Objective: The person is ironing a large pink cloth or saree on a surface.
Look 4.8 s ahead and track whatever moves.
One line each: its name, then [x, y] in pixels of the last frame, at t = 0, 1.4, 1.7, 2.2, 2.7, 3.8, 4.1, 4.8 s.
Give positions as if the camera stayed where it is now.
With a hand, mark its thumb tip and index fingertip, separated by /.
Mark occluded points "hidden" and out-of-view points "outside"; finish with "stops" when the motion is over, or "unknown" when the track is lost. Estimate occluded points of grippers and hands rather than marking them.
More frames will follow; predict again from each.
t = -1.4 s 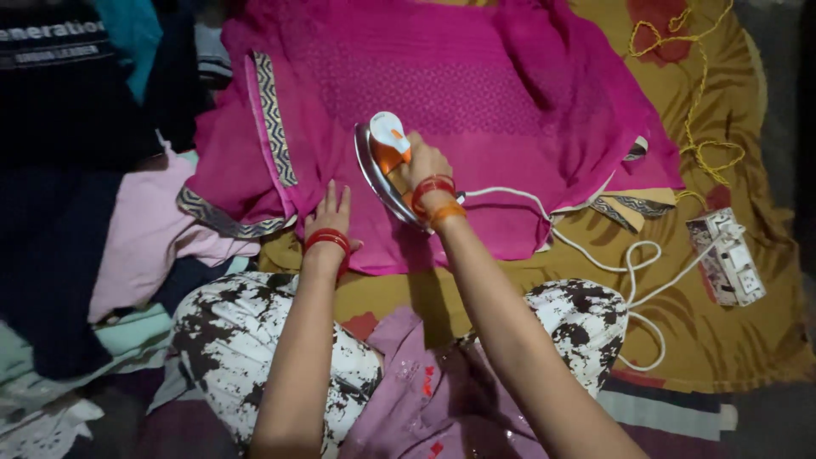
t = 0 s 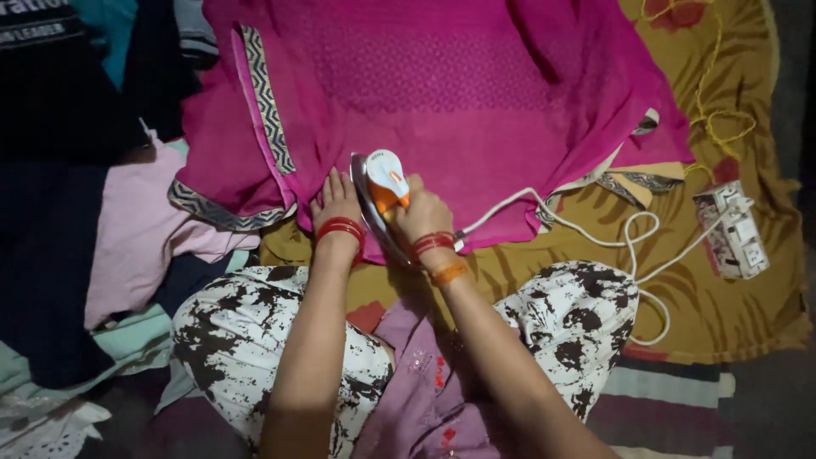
orange and white electric iron: [385, 204] [417, 169] [428, 184] [441, 171] [458, 146] [505, 160] [505, 182] [487, 175]
left hand: [356, 216]/[340, 172] [385, 219]/[366, 175] [388, 217]/[372, 173] [388, 211]/[378, 172] [410, 210]/[398, 173] stops
right hand: [400, 203]/[409, 187] [425, 165]/[438, 149] [441, 178]/[450, 168] [450, 168]/[461, 152] [472, 147]/[480, 138] [520, 157]/[528, 148] [519, 176]/[530, 169] [498, 173]/[508, 162]

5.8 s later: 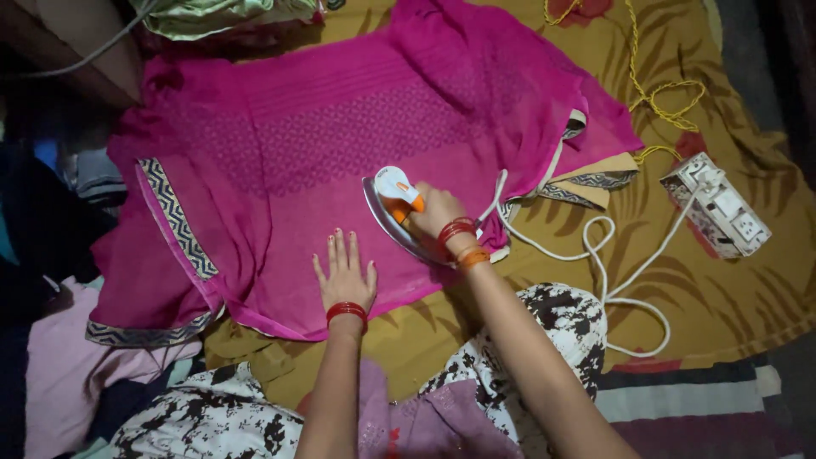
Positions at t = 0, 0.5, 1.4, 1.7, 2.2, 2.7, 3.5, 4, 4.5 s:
orange and white electric iron: [402, 214] [387, 168] [361, 166] [348, 186] [327, 186] [325, 215] [323, 157] [341, 156] [316, 94]
left hand: [370, 263]/[349, 232] [371, 261]/[349, 229] [332, 251]/[302, 225] [327, 250]/[298, 225] [324, 246]/[298, 223] [316, 244]/[290, 220] [317, 237]/[287, 210] [307, 192]/[283, 164] [306, 189]/[278, 160]
right hand: [411, 207]/[416, 193] [397, 165]/[402, 152] [370, 161]/[376, 147] [358, 183]/[362, 168] [339, 177]/[340, 165] [341, 210]/[336, 187] [336, 155]/[341, 140] [353, 143]/[357, 132] [329, 79]/[328, 64]

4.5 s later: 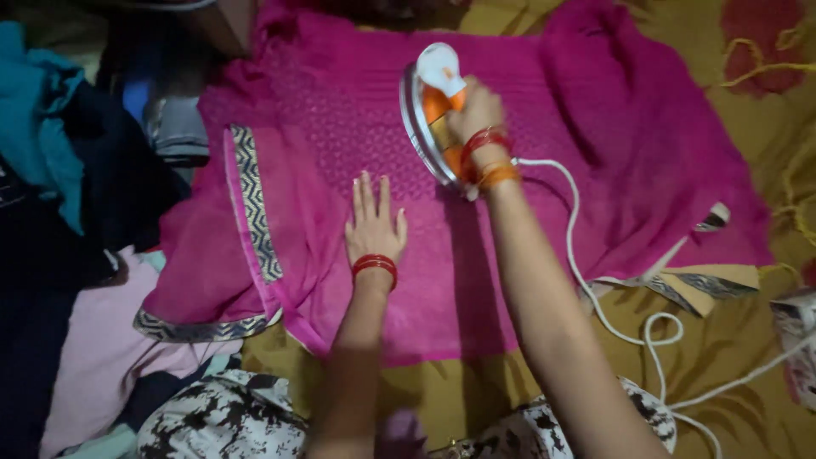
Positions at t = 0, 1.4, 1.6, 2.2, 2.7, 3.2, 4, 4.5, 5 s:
orange and white electric iron: [437, 117] [483, 156] [497, 101] [517, 135] [572, 97] [538, 119] [508, 78] [448, 139] [431, 69]
left hand: [400, 211]/[382, 175] [400, 201]/[379, 164] [400, 198]/[381, 159] [404, 201]/[384, 163] [412, 199]/[393, 160] [415, 211]/[397, 173] [416, 208]/[399, 169] [410, 203]/[385, 166] [412, 204]/[387, 167]
right hand: [456, 105]/[460, 90] [497, 147]/[509, 131] [515, 89]/[522, 75] [535, 127]/[548, 109] [589, 85]/[601, 69] [555, 110]/[567, 92] [525, 65]/[533, 43] [465, 134]/[468, 113] [443, 55]/[448, 34]

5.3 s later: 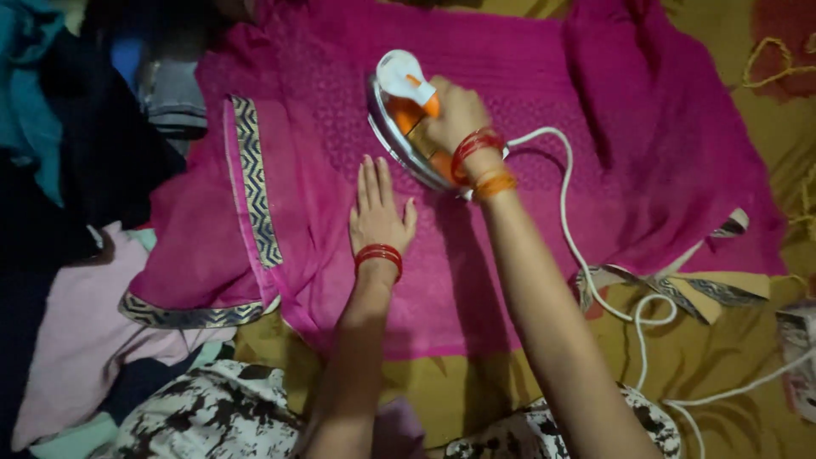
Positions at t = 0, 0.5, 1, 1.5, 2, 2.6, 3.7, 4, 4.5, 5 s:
orange and white electric iron: [412, 125] [408, 60] [412, 107] [474, 241] [450, 181] [416, 251] [465, 231] [464, 223] [492, 246] [513, 220]
left hand: [408, 200]/[377, 158] [411, 193]/[379, 154] [405, 194]/[373, 155] [386, 268]/[359, 230] [391, 269]/[362, 230] [386, 278]/[358, 246] [473, 217]/[442, 175] [467, 212]/[460, 162] [501, 226]/[488, 187] [522, 201]/[514, 162]
right hand: [429, 117]/[432, 95] [419, 35]/[421, 11] [434, 100]/[441, 77] [490, 235]/[498, 215] [469, 172]/[474, 155] [435, 244]/[437, 226] [530, 293]/[539, 280] [521, 285]/[537, 248] [533, 279]/[544, 256] [546, 283]/[562, 252]

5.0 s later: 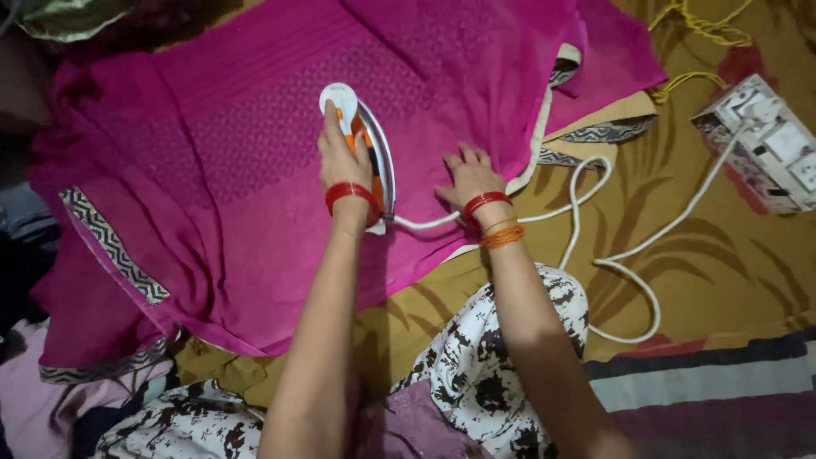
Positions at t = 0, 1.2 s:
orange and white electric iron: [360, 156] [406, 160]
pink saree with patterned border: [312, 150] [323, 137]
left hand: [357, 134]/[326, 102] [408, 137]/[378, 102]
right hand: [438, 194]/[445, 155] [508, 183]/[520, 181]

